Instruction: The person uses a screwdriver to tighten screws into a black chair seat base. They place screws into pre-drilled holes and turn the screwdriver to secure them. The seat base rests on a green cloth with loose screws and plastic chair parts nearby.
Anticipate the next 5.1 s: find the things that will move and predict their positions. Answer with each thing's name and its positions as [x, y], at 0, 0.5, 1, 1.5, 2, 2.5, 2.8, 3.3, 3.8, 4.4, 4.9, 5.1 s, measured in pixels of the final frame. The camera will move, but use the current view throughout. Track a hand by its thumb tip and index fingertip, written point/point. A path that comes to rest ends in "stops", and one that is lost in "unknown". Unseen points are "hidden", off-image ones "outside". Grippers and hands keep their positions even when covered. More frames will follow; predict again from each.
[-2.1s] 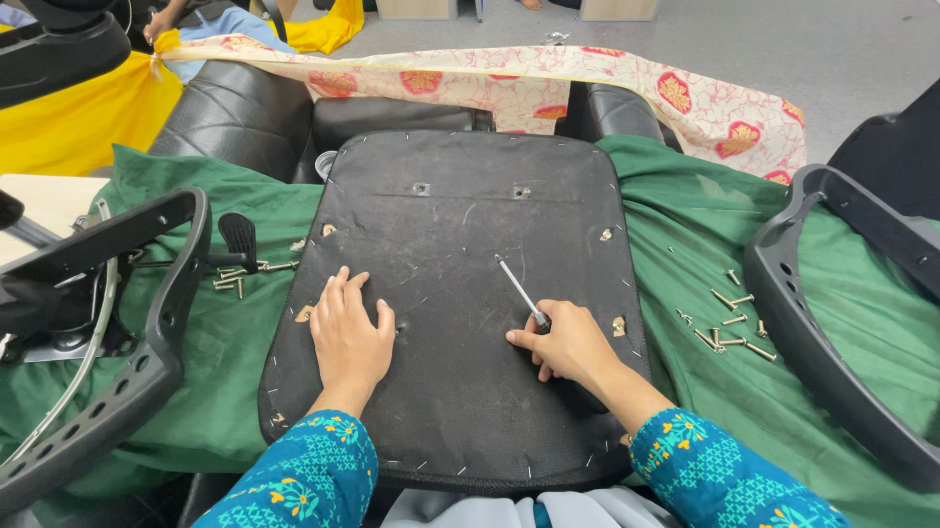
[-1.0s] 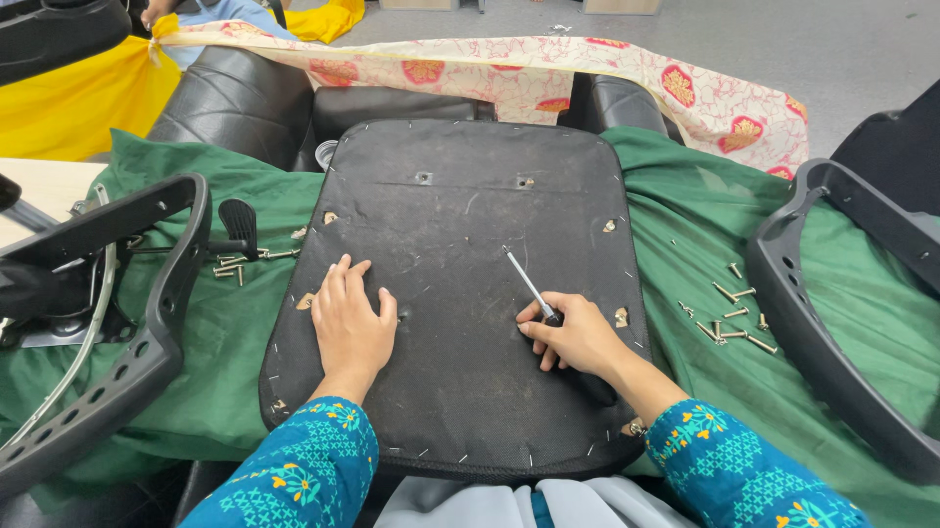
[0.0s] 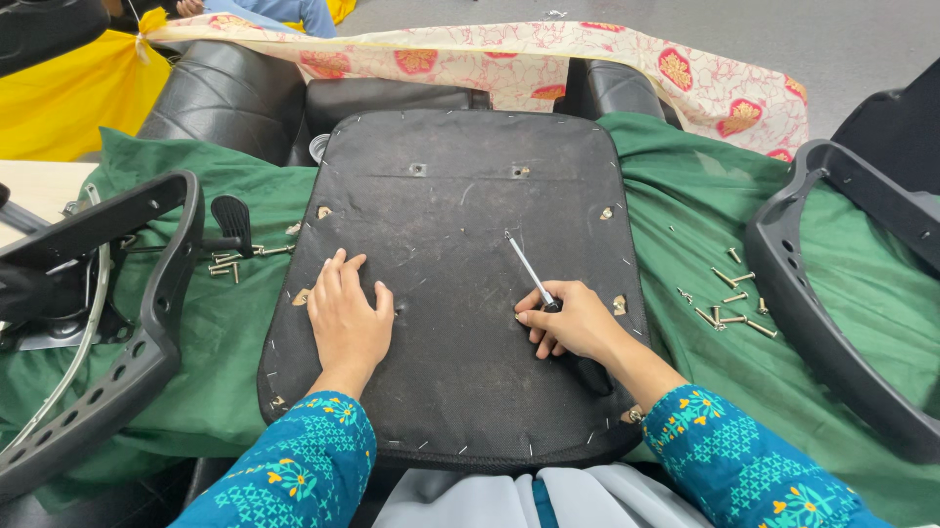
black-handled screwdriver: [549, 301] [541, 302] [544, 304] [541, 303] [548, 303] [545, 302] [538, 301] [540, 301] [583, 299] [629, 311] [727, 315] [730, 320]
left hand: [379, 285]/[357, 257] [378, 286]/[356, 258] [378, 285]/[357, 257] [379, 285]/[357, 257] [379, 285]/[358, 258] [379, 285]/[357, 258] [378, 285]/[357, 257] [379, 284]/[357, 257] [377, 285]/[356, 257] [538, 324]/[499, 263] [580, 335]/[531, 265] [580, 343]/[530, 263]
right hand: [525, 316]/[523, 314] [516, 317]/[524, 317] [517, 316]/[521, 314] [513, 317]/[528, 319] [525, 315]/[522, 314] [520, 315]/[527, 315] [513, 315]/[526, 315] [510, 312]/[528, 316] [556, 292]/[552, 296] [603, 301]/[603, 291] [704, 311]/[709, 304] [709, 320]/[717, 310]

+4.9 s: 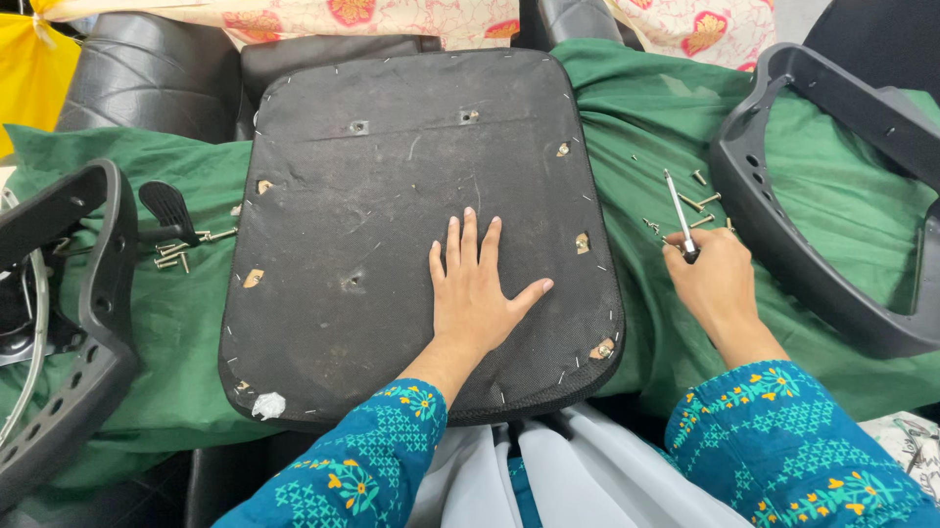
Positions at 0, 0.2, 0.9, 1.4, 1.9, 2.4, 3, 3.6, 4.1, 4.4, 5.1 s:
black-handled screwdriver: [690, 248] [694, 253] [691, 251] [669, 204] [414, 279] [396, 271] [409, 263] [397, 256] [393, 262] [403, 264] [399, 270]
left hand: [546, 284]/[491, 220] [548, 293]/[490, 217] [393, 243]/[342, 214] [358, 267]/[336, 245] [385, 294]/[380, 274] [368, 297]/[357, 285] [374, 295]/[327, 273] [363, 289]/[353, 278] [367, 283]/[355, 286] [366, 283]/[356, 289] [362, 284]/[350, 270]
right hand: [667, 247]/[672, 240] [674, 256]/[681, 245] [668, 258]/[677, 253] [622, 204]/[638, 209] [379, 297]/[388, 294] [364, 284]/[364, 286] [377, 270]/[373, 274] [363, 265]/[369, 274] [364, 272]/[371, 278] [373, 279]/[377, 269] [379, 286]/[377, 273]

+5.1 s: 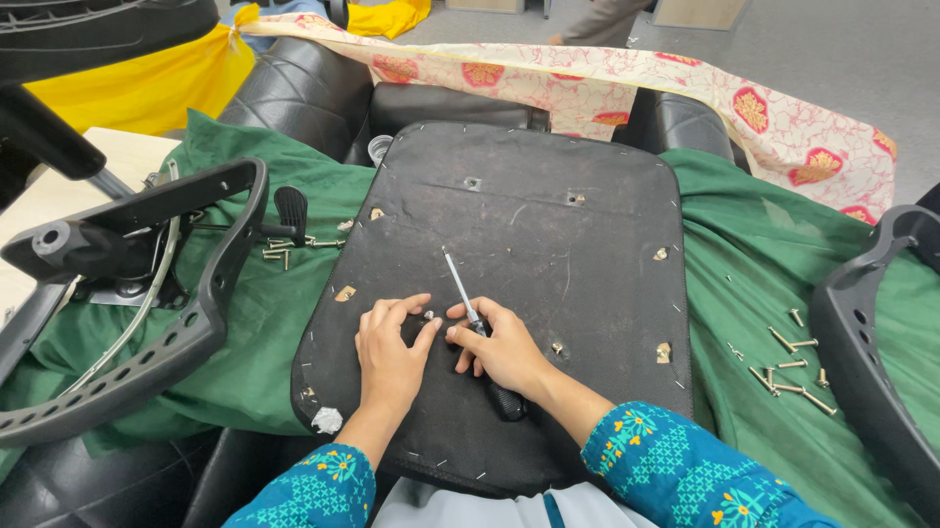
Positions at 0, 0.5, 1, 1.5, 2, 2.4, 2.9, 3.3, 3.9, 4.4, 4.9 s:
black-handled screwdriver: [473, 318] [486, 310] [486, 296] [458, 276] [434, 276] [416, 289] [418, 280] [417, 274] [419, 277] [411, 264] [399, 261]
left hand: [436, 322]/[429, 306] [438, 315]/[433, 312] [442, 321]/[434, 318] [443, 320]/[434, 318] [441, 320]/[432, 318] [441, 319]/[431, 320] [440, 318]/[432, 318] [440, 318]/[431, 321] [441, 318]/[427, 317] [448, 320]/[433, 320] [445, 323]/[430, 325]
right hand: [452, 329]/[452, 315] [476, 325]/[478, 283] [486, 337]/[490, 274] [465, 278]/[474, 213] [422, 266]/[429, 190] [403, 284]/[400, 202] [396, 264]/[401, 188] [406, 241]/[393, 195] [408, 245]/[392, 214] [388, 255]/[369, 207] [396, 264]/[357, 206]

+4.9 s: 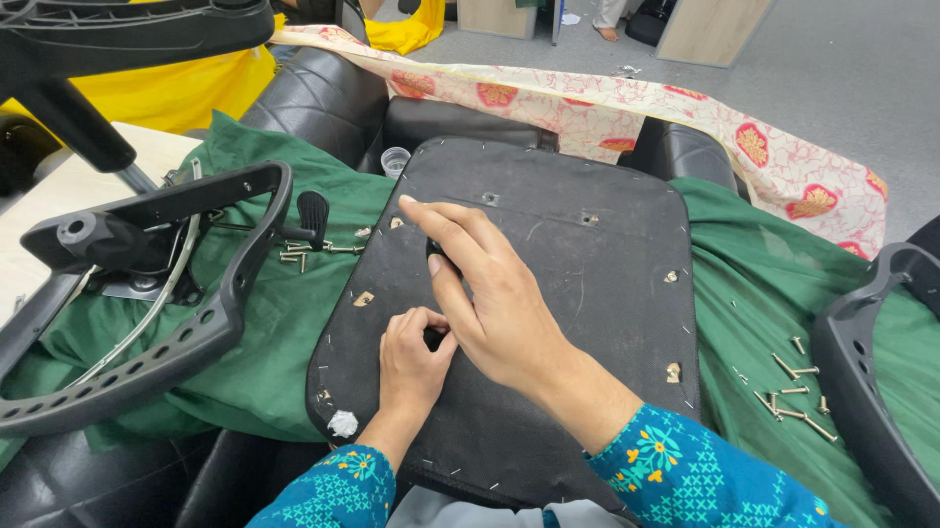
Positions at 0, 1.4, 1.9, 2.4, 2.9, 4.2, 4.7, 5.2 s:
black-handled screwdriver: [439, 260] [438, 256] [436, 267] [442, 271] [442, 270] [457, 270] stops
right hand: [436, 263]/[405, 204] [434, 262]/[414, 214] [422, 267]/[405, 223] [432, 263]/[415, 219] [440, 267]/[417, 218] [443, 269]/[435, 226] [441, 282]/[433, 241] [440, 278]/[430, 235]

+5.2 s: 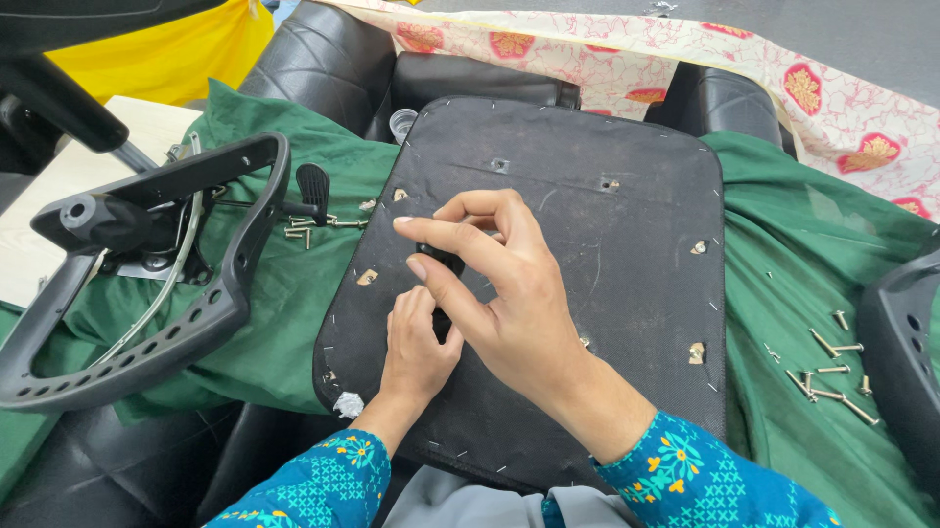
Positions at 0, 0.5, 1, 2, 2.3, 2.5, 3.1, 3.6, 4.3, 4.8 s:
black-handled screwdriver: [438, 263] [440, 268] [442, 270] [459, 260] [485, 269] [526, 228] [500, 263] [502, 257] stops
left hand: [465, 318]/[450, 301] [471, 316]/[449, 286] [468, 309]/[446, 296] [465, 307]/[443, 301] [468, 301]/[446, 303] [468, 300]/[449, 299] [466, 307]/[462, 280] [473, 301]/[462, 302] [479, 304]/[450, 288] [466, 304]/[460, 301]
right hand: [421, 265]/[406, 219] [423, 267]/[400, 224] [430, 268]/[408, 224] [430, 267]/[444, 191] [497, 233]/[523, 200] [591, 214]/[596, 223] [507, 313]/[519, 262] [503, 307]/[518, 255] stops

